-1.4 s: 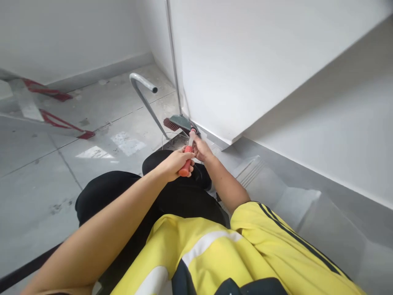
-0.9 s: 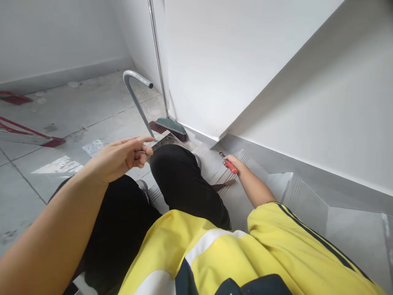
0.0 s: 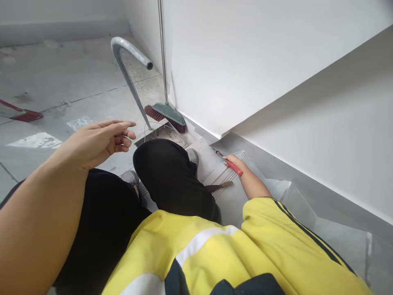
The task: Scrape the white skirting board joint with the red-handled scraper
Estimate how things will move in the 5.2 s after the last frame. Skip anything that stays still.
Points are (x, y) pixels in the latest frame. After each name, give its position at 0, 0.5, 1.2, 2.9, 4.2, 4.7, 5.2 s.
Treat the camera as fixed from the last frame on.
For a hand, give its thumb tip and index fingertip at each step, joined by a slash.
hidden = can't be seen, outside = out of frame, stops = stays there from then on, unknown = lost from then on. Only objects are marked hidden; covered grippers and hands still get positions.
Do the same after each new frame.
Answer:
red-handled scraper: (227, 162) (226, 154) (223, 155) (215, 168) (198, 155) (198, 163) (208, 180)
left hand: (133, 124)/(137, 123) (136, 124)/(140, 124) (138, 124)/(142, 124) (126, 126)/(127, 124) (26, 151)/(39, 147) (95, 99)/(18, 25) (83, 27)/(104, 29)
right hand: (224, 155)/(224, 157) (223, 151)/(224, 152) (221, 150)/(222, 152) (212, 161)/(212, 163) (193, 151)/(193, 151) (195, 158)/(195, 159) (203, 176)/(205, 174)

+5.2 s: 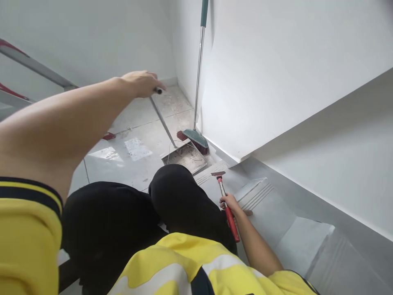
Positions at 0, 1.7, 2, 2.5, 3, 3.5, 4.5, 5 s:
red-handled scraper: (226, 205) hidden (222, 171) (208, 146) (211, 168) (210, 167) (205, 163) (199, 153)
long-handled metal dustpan: (185, 158) (149, 148) stops
green broom with dark red bristles: (194, 139) (183, 126) (182, 123) (181, 119) stops
left hand: (158, 93)/(168, 92) (186, 88)/(186, 85) unknown

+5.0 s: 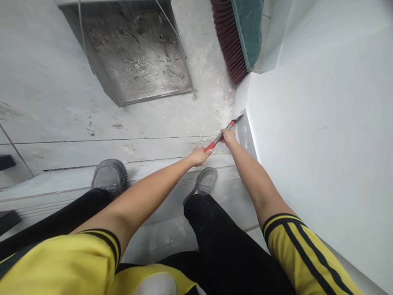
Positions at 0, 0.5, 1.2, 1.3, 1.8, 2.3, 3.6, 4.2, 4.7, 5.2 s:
red-handled scraper: (221, 135) (225, 148) (231, 162) (228, 149) (230, 137) (230, 166) (233, 199) (231, 204) (230, 193) (228, 199)
left hand: (215, 149)/(209, 155) (215, 166)/(209, 171) (223, 183)/(217, 187) (223, 167)/(217, 173) (225, 159)/(218, 166) (219, 186)/(210, 188) (219, 222)/(210, 224) (215, 227)/(205, 229) (218, 218)/(208, 221) (213, 219)/(204, 219)
right hand: (221, 130)/(223, 130) (225, 143)/(226, 143) (231, 153)/(232, 155) (228, 141)/(229, 144) (230, 133)/(230, 136) (231, 157)/(231, 160) (235, 185)/(236, 189) (234, 195)/(235, 200) (232, 186)/(235, 189) (232, 188)/(235, 191)

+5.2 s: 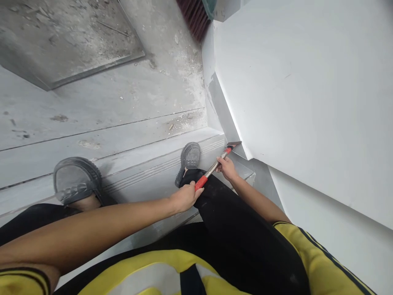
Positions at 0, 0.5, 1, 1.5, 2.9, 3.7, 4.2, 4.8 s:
red-handled scraper: (214, 167) (213, 167) (210, 164) (213, 165) (202, 141) (198, 131) (198, 122) (197, 121)
left hand: (203, 187)/(196, 190) (201, 187)/(195, 190) (199, 184)/(193, 186) (202, 186)/(196, 189) (198, 156)/(192, 166) (198, 139)/(195, 148) (200, 128)/(197, 135) (198, 135)/(195, 138)
right hand: (216, 157)/(219, 160) (215, 157)/(218, 160) (213, 156)/(216, 158) (215, 156)/(218, 159) (204, 135)/(207, 136) (200, 125)/(203, 124) (201, 114)/(205, 115) (201, 116)/(207, 118)

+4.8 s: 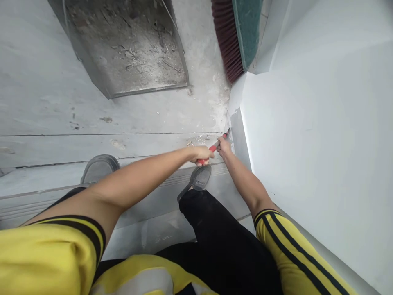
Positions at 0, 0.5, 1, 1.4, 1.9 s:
red-handled scraper: (216, 146) (219, 155) (217, 164) (215, 155) (213, 155)
left hand: (215, 160)/(212, 162) (212, 173)/(211, 173) (210, 188)/(209, 186) (211, 172)/(209, 171) (212, 171)/(209, 169)

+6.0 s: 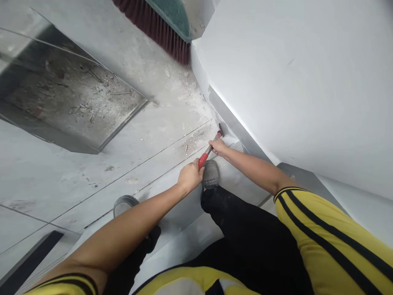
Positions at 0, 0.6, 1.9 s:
right hand: (207, 141)/(211, 140) (207, 142)/(210, 141) (211, 142)/(216, 146)

